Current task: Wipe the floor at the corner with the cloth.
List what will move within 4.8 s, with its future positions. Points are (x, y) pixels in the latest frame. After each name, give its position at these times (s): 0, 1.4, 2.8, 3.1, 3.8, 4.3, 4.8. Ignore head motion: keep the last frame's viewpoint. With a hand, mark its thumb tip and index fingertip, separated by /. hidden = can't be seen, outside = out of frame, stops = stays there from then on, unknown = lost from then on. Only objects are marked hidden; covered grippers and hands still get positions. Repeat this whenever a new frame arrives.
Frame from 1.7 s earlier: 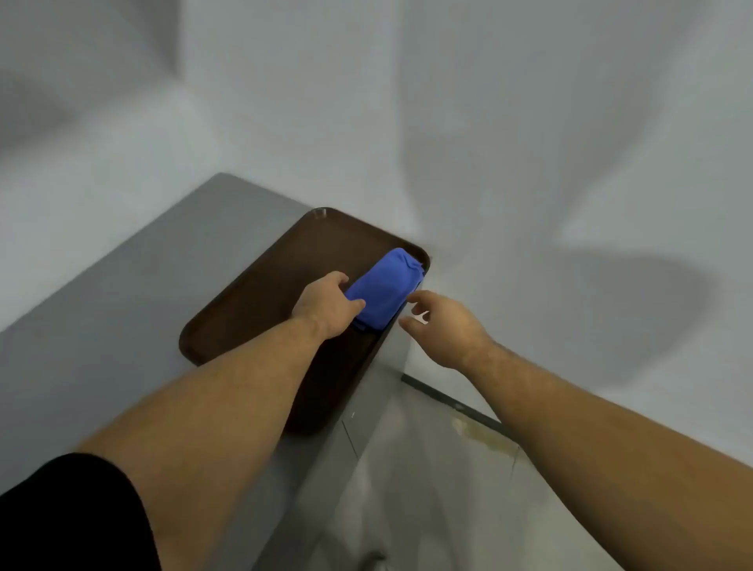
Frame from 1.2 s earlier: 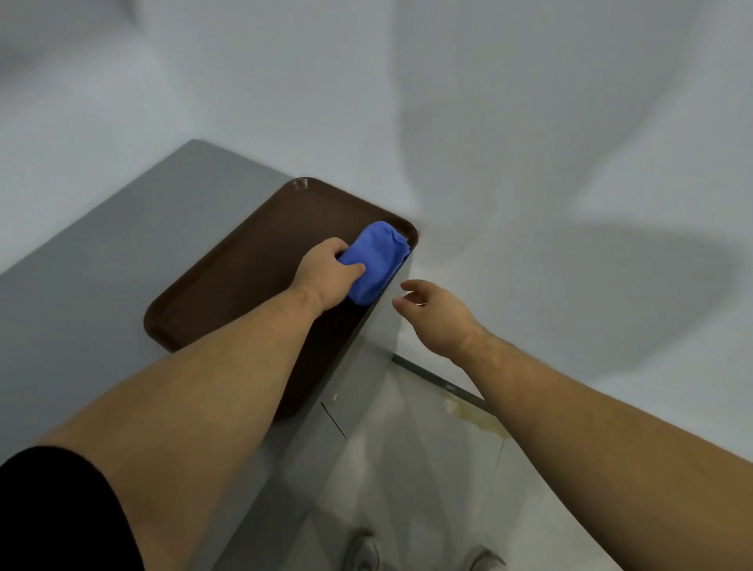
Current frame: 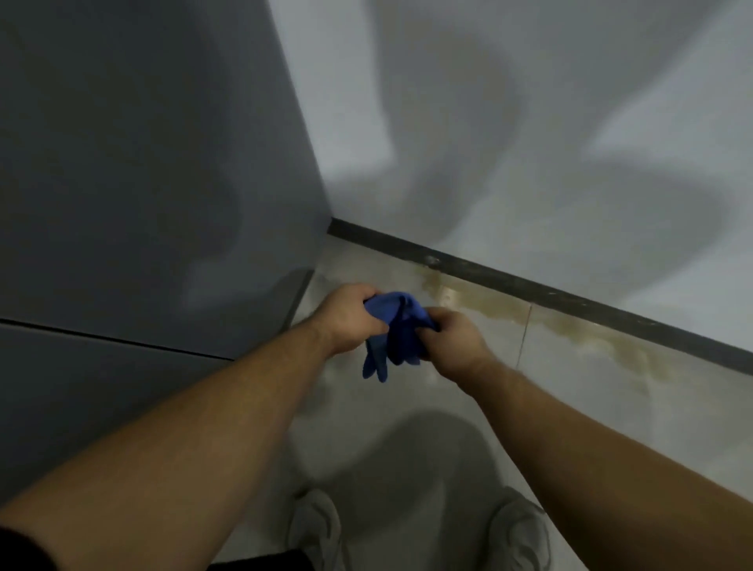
blue cloth: (398, 328) (407, 316) (434, 312) (438, 307) (463, 313) (456, 319) (480, 343)
left hand: (381, 329)/(387, 312) (374, 304)/(373, 280) (406, 316)/(402, 285) (413, 310)/(401, 285) (410, 309)/(405, 281) (412, 311)/(406, 284) (449, 322)/(453, 296)
right hand: (425, 333)/(406, 329) (376, 319)/(391, 294) (410, 310)/(422, 287) (418, 305)/(426, 280) (438, 306)/(452, 284) (435, 312)/(445, 288) (458, 334)/(469, 313)

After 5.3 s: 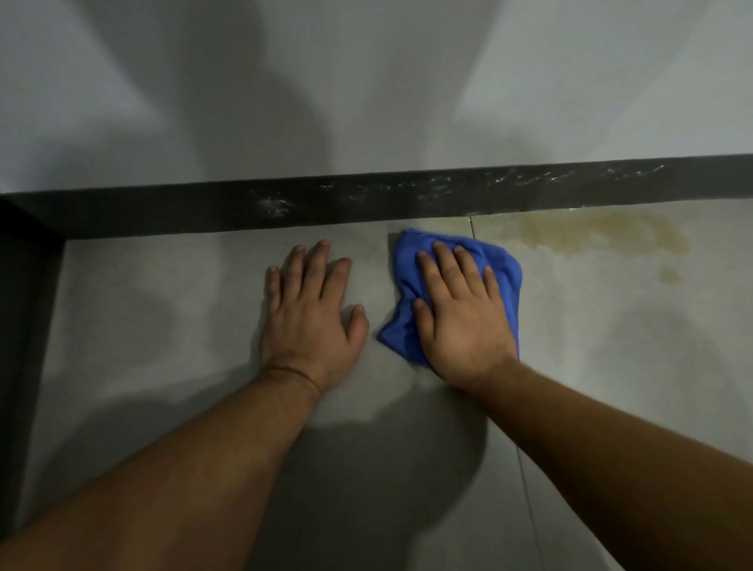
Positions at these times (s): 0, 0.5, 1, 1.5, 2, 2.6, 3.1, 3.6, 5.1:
blue cloth: (454, 297) (476, 276) (484, 271) (492, 268) (498, 285) (517, 281) (499, 300) (477, 306) (375, 312)
left hand: (359, 305)/(342, 256) (361, 309)/(342, 260) (453, 284)/(426, 249) (456, 293)/(428, 253) (452, 293)/(426, 254) (461, 298)/(429, 256) (460, 293)/(429, 252) (444, 284)/(420, 244) (397, 295)/(394, 280)
right hand: (415, 296)/(427, 253) (444, 272)/(451, 230) (455, 267)/(458, 223) (463, 269)/(460, 225) (458, 280)/(462, 240) (481, 276)/(486, 233) (463, 296)/(463, 255) (440, 304)/(442, 261) (429, 294)/(411, 264)

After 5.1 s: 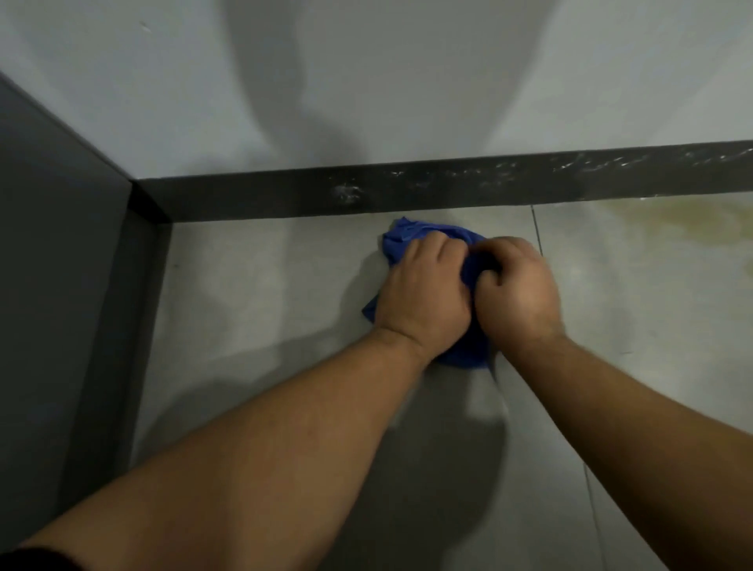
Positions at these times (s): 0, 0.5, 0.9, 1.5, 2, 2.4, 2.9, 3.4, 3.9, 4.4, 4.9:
blue cloth: (438, 290) (366, 276) (344, 211) (399, 209) (381, 214) (432, 205) (430, 206) (494, 210) (502, 207) (534, 207) (565, 197)
left hand: (461, 273)/(457, 259) (388, 254)/(354, 239) (329, 177)/(308, 182) (409, 189)/(397, 189) (373, 189)/(356, 189) (456, 190)/(443, 197) (449, 180)/(437, 187) (499, 187)/(493, 194) (500, 186)/(505, 196) (518, 187)/(520, 195) (565, 179)/(557, 187)
right hand: (491, 274)/(473, 246) (471, 295)/(480, 257) (471, 292)/(478, 258) (470, 293)/(478, 258) (472, 294)/(481, 258) (476, 291)/(479, 258) (560, 294)/(566, 260) (560, 300)/(563, 269) stops

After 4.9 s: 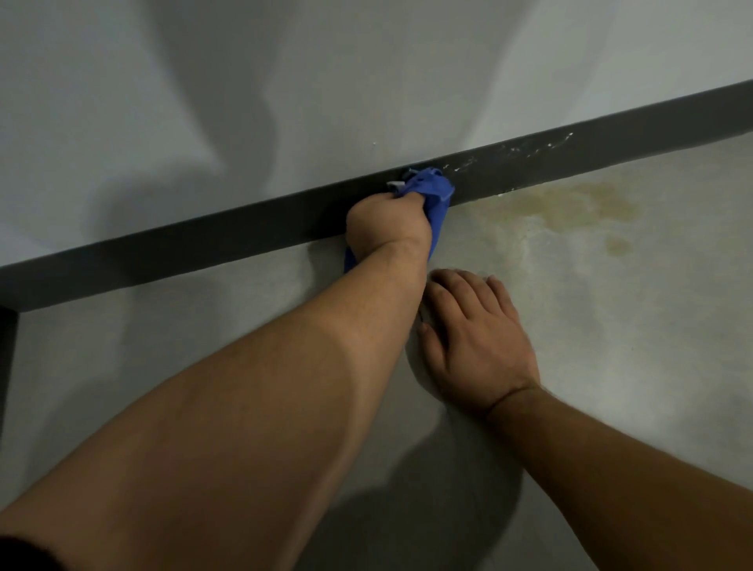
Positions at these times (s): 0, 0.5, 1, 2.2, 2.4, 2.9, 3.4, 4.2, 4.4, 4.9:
blue cloth: (414, 212) (394, 221) (319, 255) (459, 333) (469, 332) (512, 302) (541, 296) (557, 260) (600, 290) (608, 264)
left hand: (407, 196)/(406, 203) (378, 205)/(386, 211) (277, 256)/(282, 254) (433, 317)/(426, 292) (412, 308)/(422, 293) (434, 303)/(435, 281) (451, 292)/(444, 264) (462, 281)/(457, 250) stops
right hand: (422, 321)/(430, 284) (423, 320)/(429, 284) (422, 327)/(428, 288) (515, 317)/(512, 301) (450, 318)/(440, 286) (460, 288)/(475, 245) (488, 287)/(509, 238) (510, 246)/(528, 206) (544, 281)/(564, 235) (559, 253)/(577, 215)

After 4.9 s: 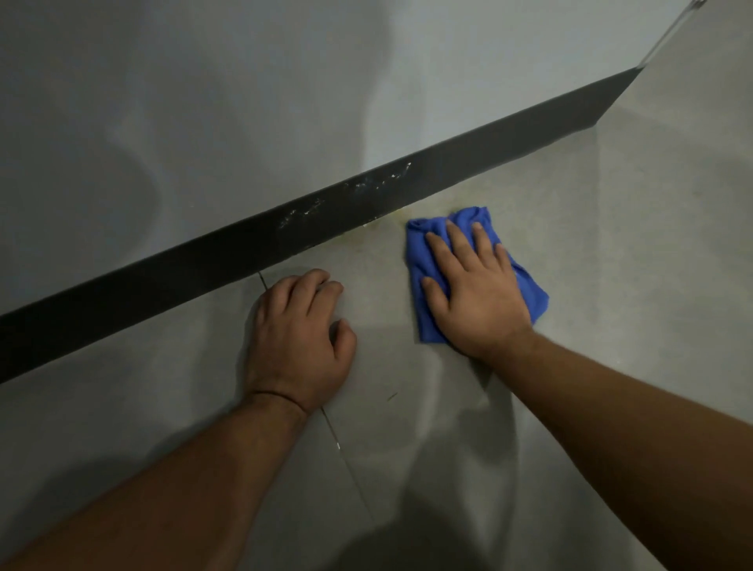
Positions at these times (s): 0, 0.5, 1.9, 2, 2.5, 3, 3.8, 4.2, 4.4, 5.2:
blue cloth: (469, 277) (455, 249) (419, 288) (421, 276) (393, 267) (378, 258) (348, 293) (309, 288) (306, 286) (306, 261)
left hand: (337, 322)/(331, 288) (341, 321)/(332, 286) (333, 322)/(326, 287) (333, 321)/(327, 285) (328, 324)/(326, 290) (286, 345)/(263, 305) (269, 349)/(253, 303) stops
right hand: (426, 275)/(437, 234) (414, 250)/(423, 206) (373, 281)/(401, 235) (377, 265)/(415, 224) (375, 292)/(374, 243) (342, 274)/(359, 231) (323, 317)/(323, 281) (279, 297)/(277, 273) (288, 265)/(299, 254) (306, 228)/(309, 228)

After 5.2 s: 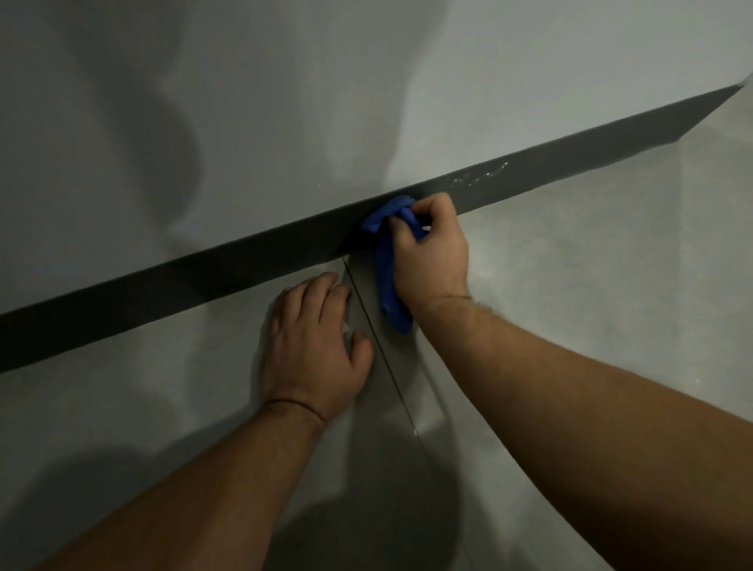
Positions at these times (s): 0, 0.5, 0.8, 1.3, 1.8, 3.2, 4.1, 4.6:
blue cloth: (397, 251) (418, 241) (477, 213) (495, 209) (499, 237) (325, 312) (303, 311) (203, 336)
left hand: (356, 333)/(339, 290) (354, 334)/(339, 291) (357, 333)/(340, 292) (358, 334)/(340, 291) (360, 331)/(340, 290) (191, 403)/(182, 363) (180, 414)/(162, 370) (137, 440)/(111, 404)
right hand: (398, 218)/(406, 219) (431, 205)/(434, 203) (492, 186)/(498, 183) (514, 179)/(514, 176) (472, 229)/(470, 224) (292, 346)/(278, 308) (275, 318)/(269, 282) (170, 366)/(150, 323)

